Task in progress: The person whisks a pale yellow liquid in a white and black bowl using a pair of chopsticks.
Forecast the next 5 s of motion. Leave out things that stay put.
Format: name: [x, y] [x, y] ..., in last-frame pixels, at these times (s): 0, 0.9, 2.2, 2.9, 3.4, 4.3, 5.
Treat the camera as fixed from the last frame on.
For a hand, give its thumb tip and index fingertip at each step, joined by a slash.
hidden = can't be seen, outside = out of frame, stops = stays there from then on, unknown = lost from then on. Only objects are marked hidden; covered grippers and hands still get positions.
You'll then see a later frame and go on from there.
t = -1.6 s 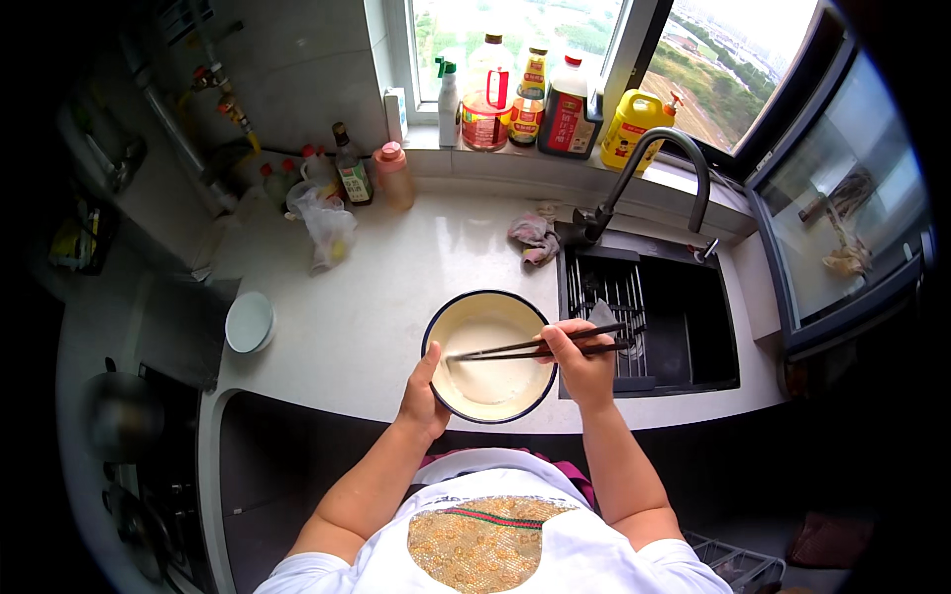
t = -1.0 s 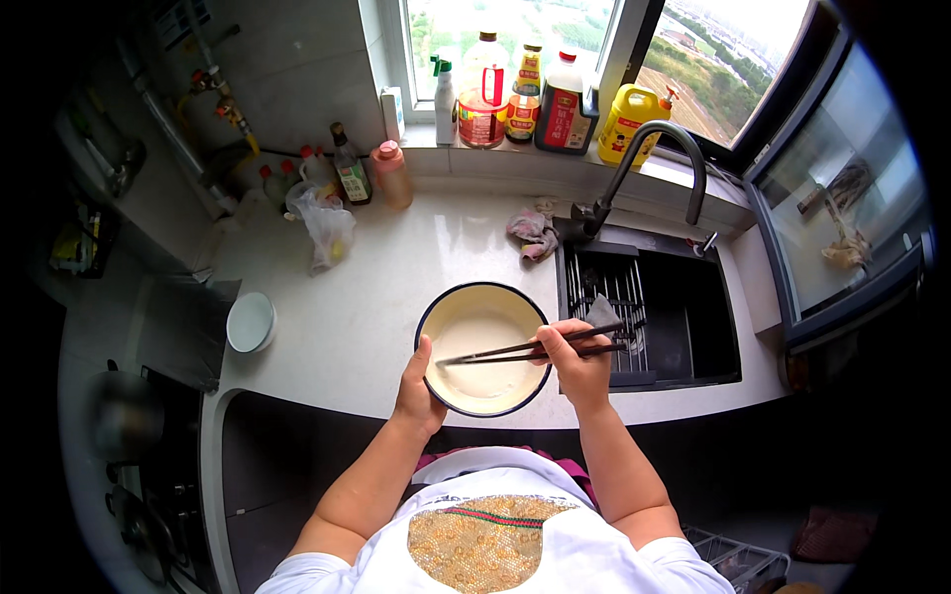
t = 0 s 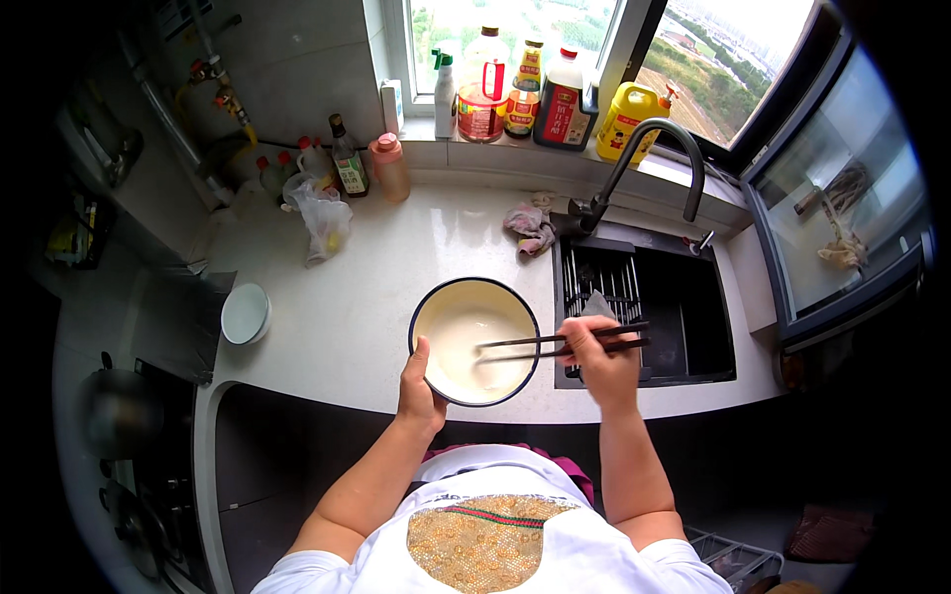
pair of dark chopsticks: [563, 345] [585, 331] [567, 338] [587, 335] [590, 329] [585, 330] [559, 337]
right hand: [570, 323]/[567, 329] [589, 307]/[587, 316] [576, 314]/[575, 323] [591, 314]/[588, 320] [596, 307]/[594, 314] [587, 316]/[586, 318] [578, 314]/[573, 320]

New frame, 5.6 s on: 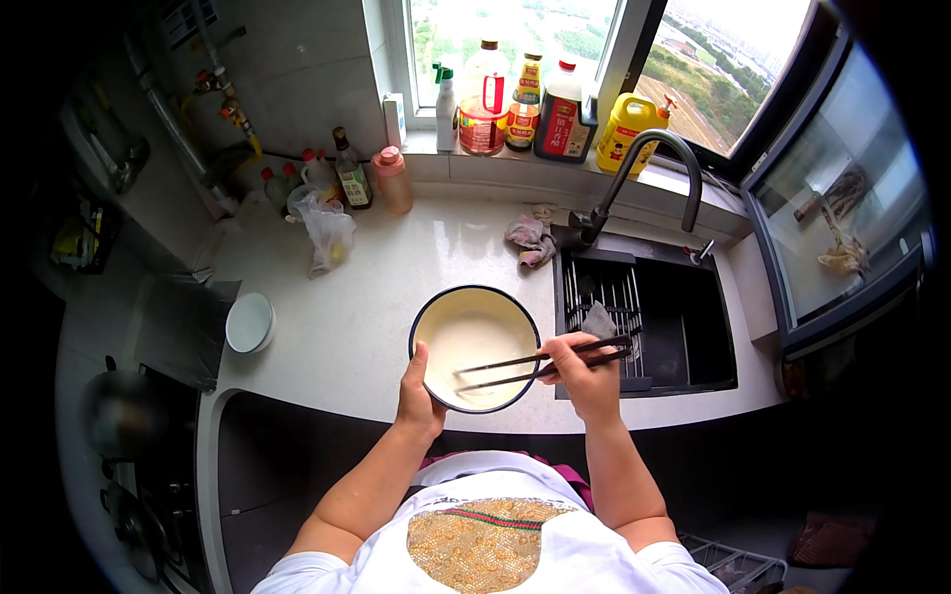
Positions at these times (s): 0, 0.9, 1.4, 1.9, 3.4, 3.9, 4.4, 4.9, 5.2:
pair of dark chopsticks: [545, 364] [550, 368] [543, 356] [549, 347] [590, 340] [590, 341] [586, 343] [585, 347] [545, 360]
right hand: [552, 340]/[549, 350] [558, 344]/[555, 352] [553, 338]/[550, 341] [564, 330]/[559, 334] [597, 319]/[594, 325] [591, 322]/[587, 328] [587, 323]/[585, 328] [588, 323]/[584, 332] [554, 336]/[550, 341]

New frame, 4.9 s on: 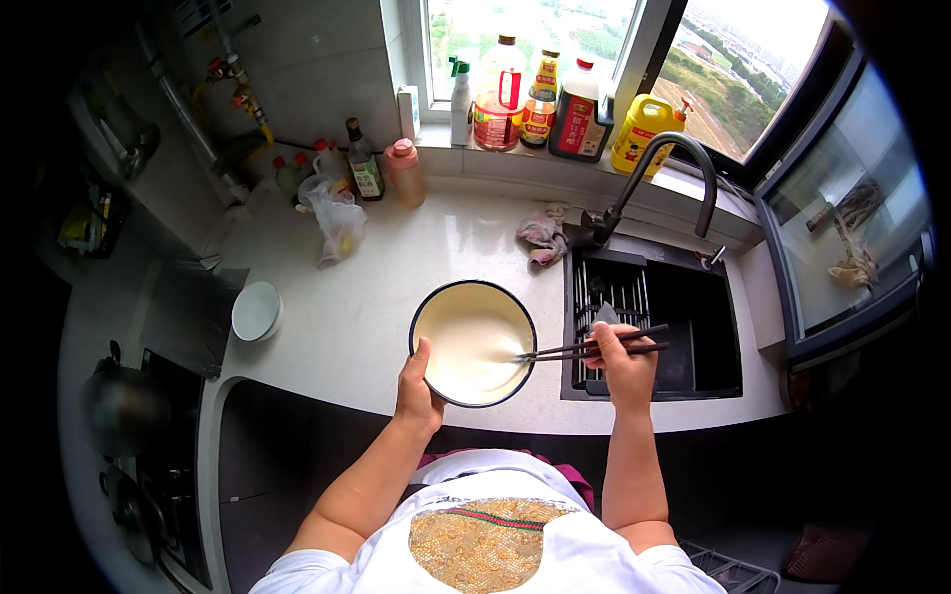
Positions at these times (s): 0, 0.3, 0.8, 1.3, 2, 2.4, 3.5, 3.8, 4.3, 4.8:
pair of dark chopsticks: [594, 349] [554, 360] [562, 362] [554, 352] [586, 341] [549, 348] [580, 349] [552, 361] [564, 357] [589, 354]
right hand: [599, 325]/[594, 334] [564, 336]/[560, 342] [576, 332]/[572, 342] [566, 330]/[562, 336] [597, 321]/[591, 327] [562, 332]/[559, 335] [592, 333]/[588, 336] [572, 338]/[568, 342] [581, 337]/[576, 342] [597, 332]/[593, 339]

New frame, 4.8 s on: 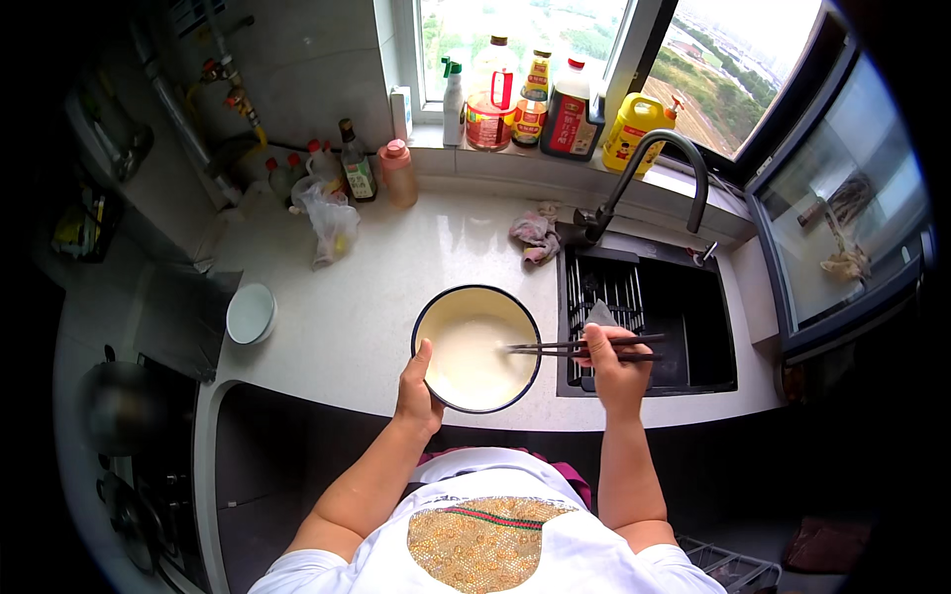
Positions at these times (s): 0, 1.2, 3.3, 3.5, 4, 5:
pair of dark chopsticks: [584, 349] [539, 361] [517, 379] [521, 386] [527, 385] [518, 377]
right hand: [592, 327]/[588, 334] [550, 346]/[548, 348] [516, 383]/[523, 376] [521, 390]/[527, 382] [528, 383]/[535, 382] [515, 376]/[520, 374]

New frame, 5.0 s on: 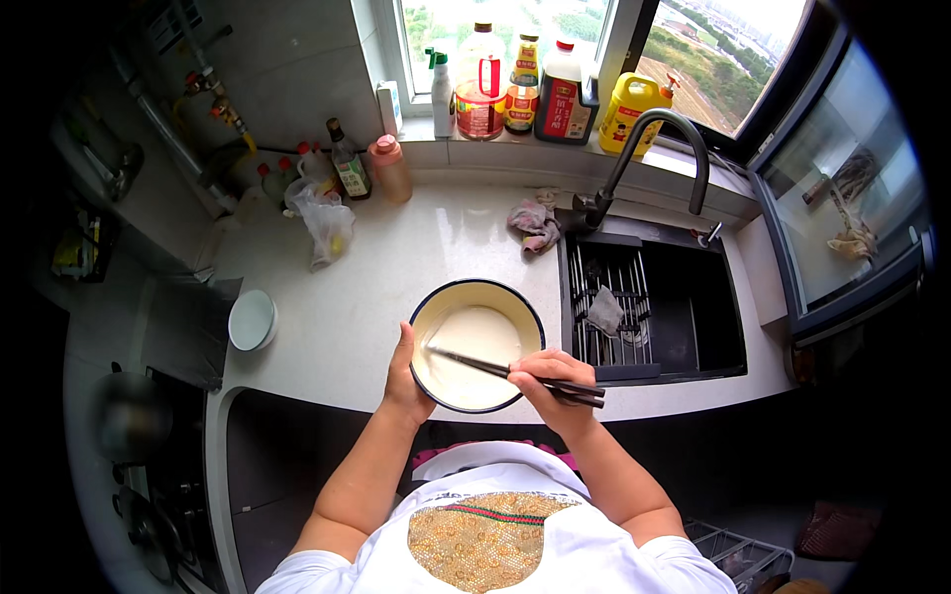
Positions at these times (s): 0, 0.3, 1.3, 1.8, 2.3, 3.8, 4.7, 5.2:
pair of dark chopsticks: [517, 374] [536, 349] [575, 329] [591, 332] [583, 330] [591, 330] [571, 347] [551, 357]
right hand: [514, 374]/[519, 371] [531, 349]/[536, 348] [579, 315]/[580, 318] [599, 315]/[599, 319] [589, 312]/[589, 316] [594, 306]/[595, 315] [583, 321]/[582, 328] [561, 332]/[561, 338]

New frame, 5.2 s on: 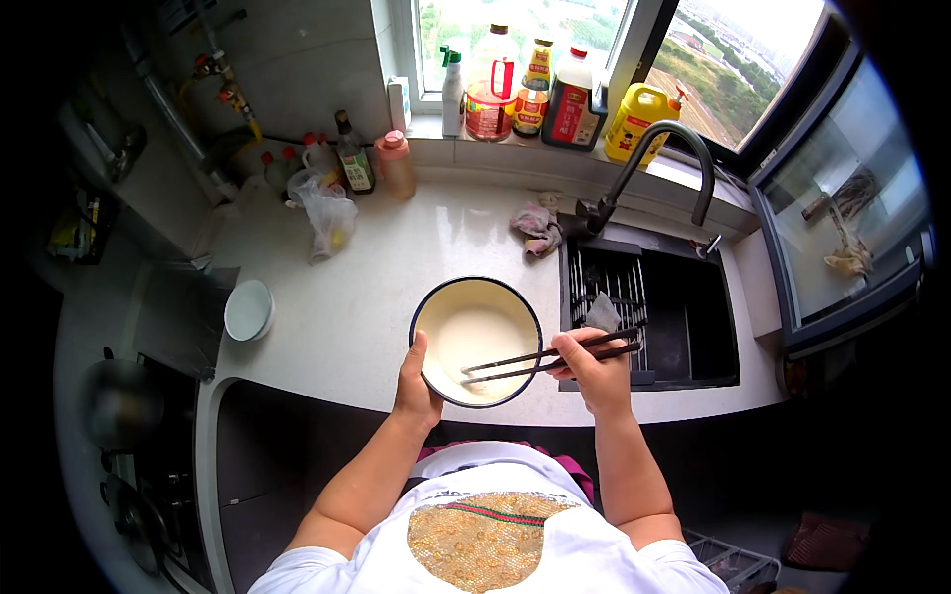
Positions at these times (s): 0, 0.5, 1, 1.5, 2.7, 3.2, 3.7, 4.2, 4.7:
pair of dark chopsticks: [553, 359] [565, 354] [592, 326] [558, 347] [543, 357] [548, 355] [556, 352] [556, 348] [570, 353]
right hand: [564, 335]/[564, 342] [572, 333]/[570, 336] [591, 312]/[589, 313] [558, 330]/[558, 332] [567, 338]/[562, 342] [568, 337]/[564, 341] [576, 329]/[571, 334] [572, 329]/[568, 334] [582, 329]/[579, 332]

